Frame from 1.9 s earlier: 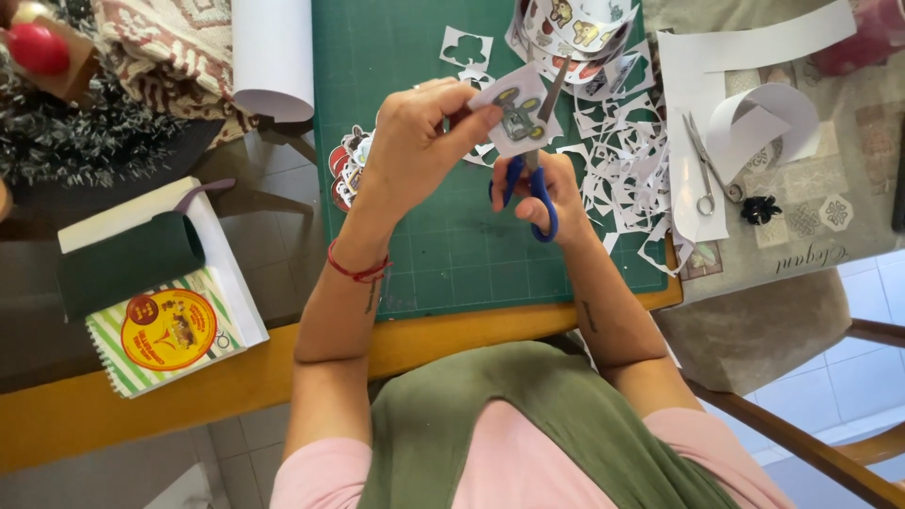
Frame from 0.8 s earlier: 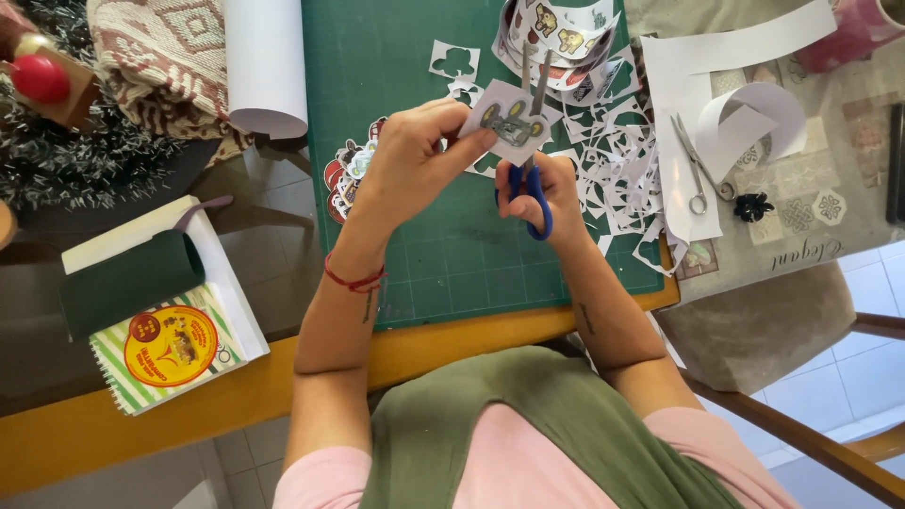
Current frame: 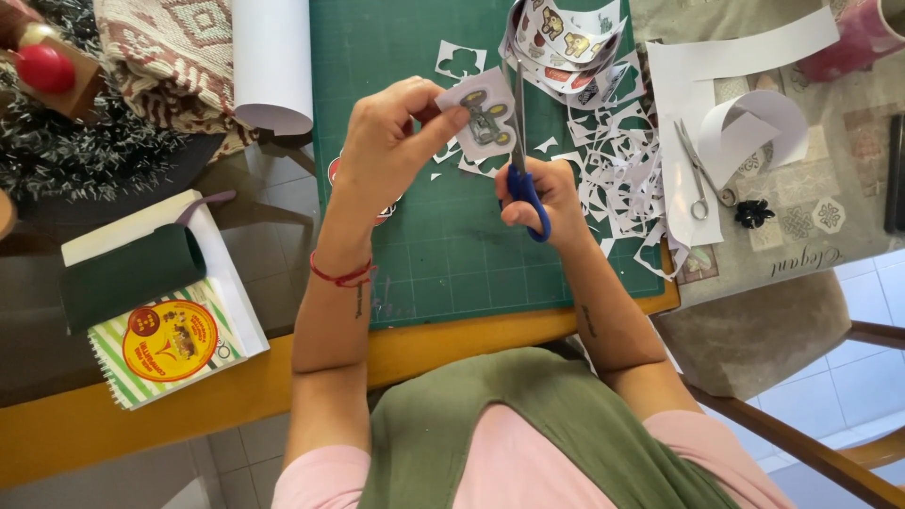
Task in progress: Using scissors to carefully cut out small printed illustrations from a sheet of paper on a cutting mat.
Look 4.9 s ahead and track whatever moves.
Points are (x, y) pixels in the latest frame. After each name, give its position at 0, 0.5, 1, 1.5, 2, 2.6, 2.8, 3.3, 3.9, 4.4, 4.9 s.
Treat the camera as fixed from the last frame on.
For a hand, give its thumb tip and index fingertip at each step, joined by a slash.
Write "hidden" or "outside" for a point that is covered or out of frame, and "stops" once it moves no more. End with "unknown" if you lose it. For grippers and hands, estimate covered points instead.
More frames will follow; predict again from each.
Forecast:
blue-handled scissors: (519, 161) (509, 168) (516, 169) (507, 171) (498, 176) (491, 178) (491, 178) (514, 173) (528, 178) (520, 169) (509, 170)
paper piece with green tractor illustration: (482, 119) (471, 120) (487, 131) (472, 129) (461, 130) (450, 128) (449, 128) (493, 142) (523, 144) (494, 142) (469, 137)
left hand: (465, 111)/(455, 126) (456, 102)/(440, 126) (473, 116)/(456, 136) (462, 105)/(456, 117) (457, 98)/(449, 110) (452, 92)/(449, 93) (449, 91)/(449, 93) (488, 119)/(485, 127) (506, 136)/(497, 151) (482, 121)/(478, 132) (466, 109)/(465, 120)
right hand: (506, 213)/(502, 197) (497, 221)/(492, 202) (504, 220)/(486, 190) (498, 225)/(489, 206) (490, 231)/(488, 213) (485, 235)/(488, 217) (484, 235)/(489, 217) (508, 230)/(485, 199) (525, 225)/(491, 195) (513, 219)/(498, 202) (504, 226)/(494, 208)

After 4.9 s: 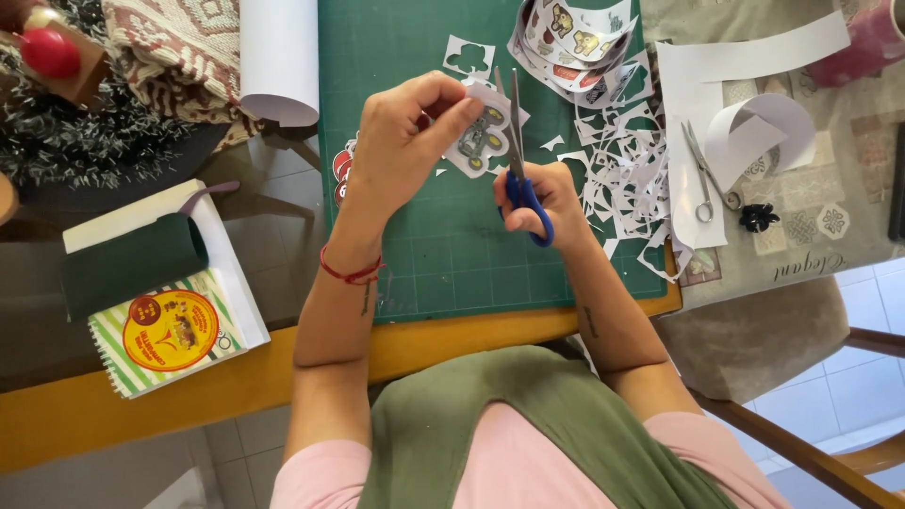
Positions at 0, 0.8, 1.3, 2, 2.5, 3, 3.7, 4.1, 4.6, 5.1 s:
paper piece with green tractor illustration: (479, 131) (493, 106) (497, 128) (482, 128) (488, 116) (497, 120) (486, 109) (478, 105) (494, 121) (506, 121)
left hand: (478, 103)/(475, 115) (485, 111)/(490, 121) (491, 121)/(476, 143) (481, 120)/(459, 147) (496, 134)/(472, 147) (495, 119)/(470, 155) (485, 112)/(461, 146) (478, 99)/(454, 136) (493, 116)/(482, 138) (502, 119)/(477, 151)
right hand: (511, 223)/(501, 205) (511, 220)/(505, 199) (512, 220)/(487, 186) (506, 222)/(497, 202) (505, 215)/(501, 196) (509, 216)/(491, 186) (509, 221)/(499, 199) (499, 226)/(495, 207) (508, 227)/(486, 199) (518, 220)/(492, 192)

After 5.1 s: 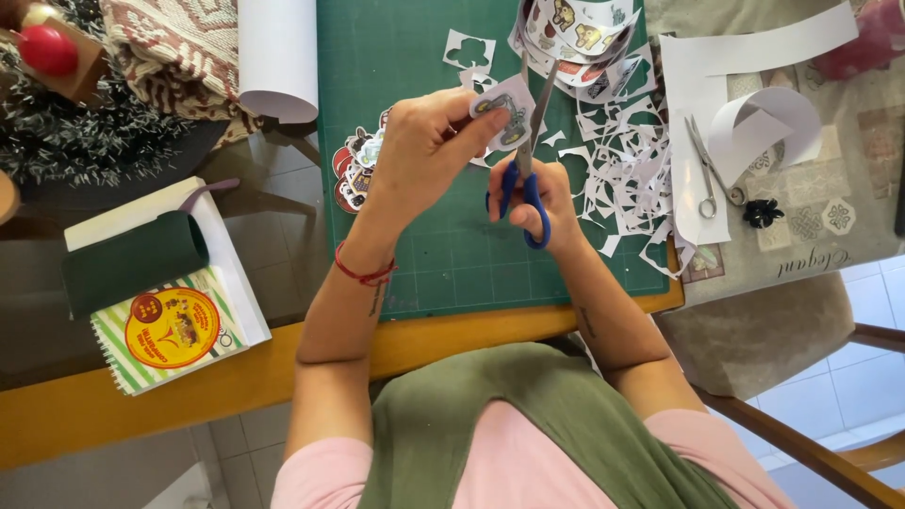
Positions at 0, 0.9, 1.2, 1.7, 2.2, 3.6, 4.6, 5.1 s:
blue-handled scissors: (525, 164) (526, 163) (520, 165) (508, 168) (503, 172) (524, 164) (518, 165) (514, 168)
paper piece with green tractor illustration: (505, 116) (507, 121) (497, 117) (483, 109) (473, 107) (503, 123) (490, 114) (492, 110)
left hand: (501, 114)/(475, 147) (505, 117)/(488, 144) (495, 114)/(492, 123) (483, 98)/(471, 116) (479, 90)/(471, 108) (502, 114)/(487, 133) (496, 108)/(484, 117) (491, 111)/(480, 130)
right hand: (517, 217)/(492, 188) (519, 216)/(493, 183) (514, 217)/(495, 193) (501, 223)/(493, 204) (494, 228)/(493, 208) (518, 217)/(497, 191) (507, 222)/(499, 199) (504, 224)/(488, 197)

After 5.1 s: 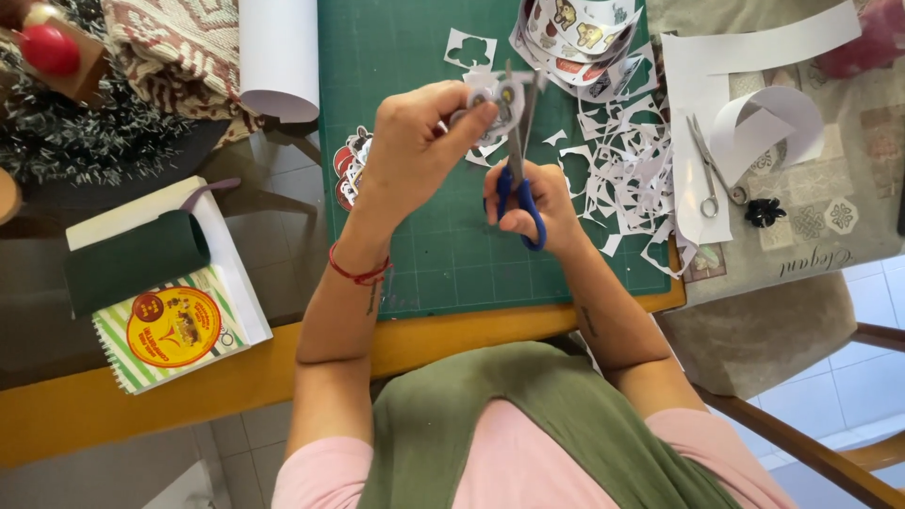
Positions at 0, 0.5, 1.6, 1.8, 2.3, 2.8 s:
blue-handled scissors: (516, 167) (520, 166) (533, 164) (537, 163) (532, 161) (528, 159)
paper piece with green tractor illustration: (493, 109) (506, 120) (520, 127) (525, 126) (514, 120) (499, 117)
left hand: (493, 110)/(482, 129) (500, 116)/(465, 144) (517, 128)/(499, 150) (520, 128)/(509, 149) (511, 125)/(497, 143) (498, 113)/(490, 131)
right hand: (506, 224)/(489, 196) (512, 219)/(487, 188) (526, 216)/(495, 188) (528, 217)/(498, 185) (514, 219)/(499, 186) (514, 214)/(507, 191)

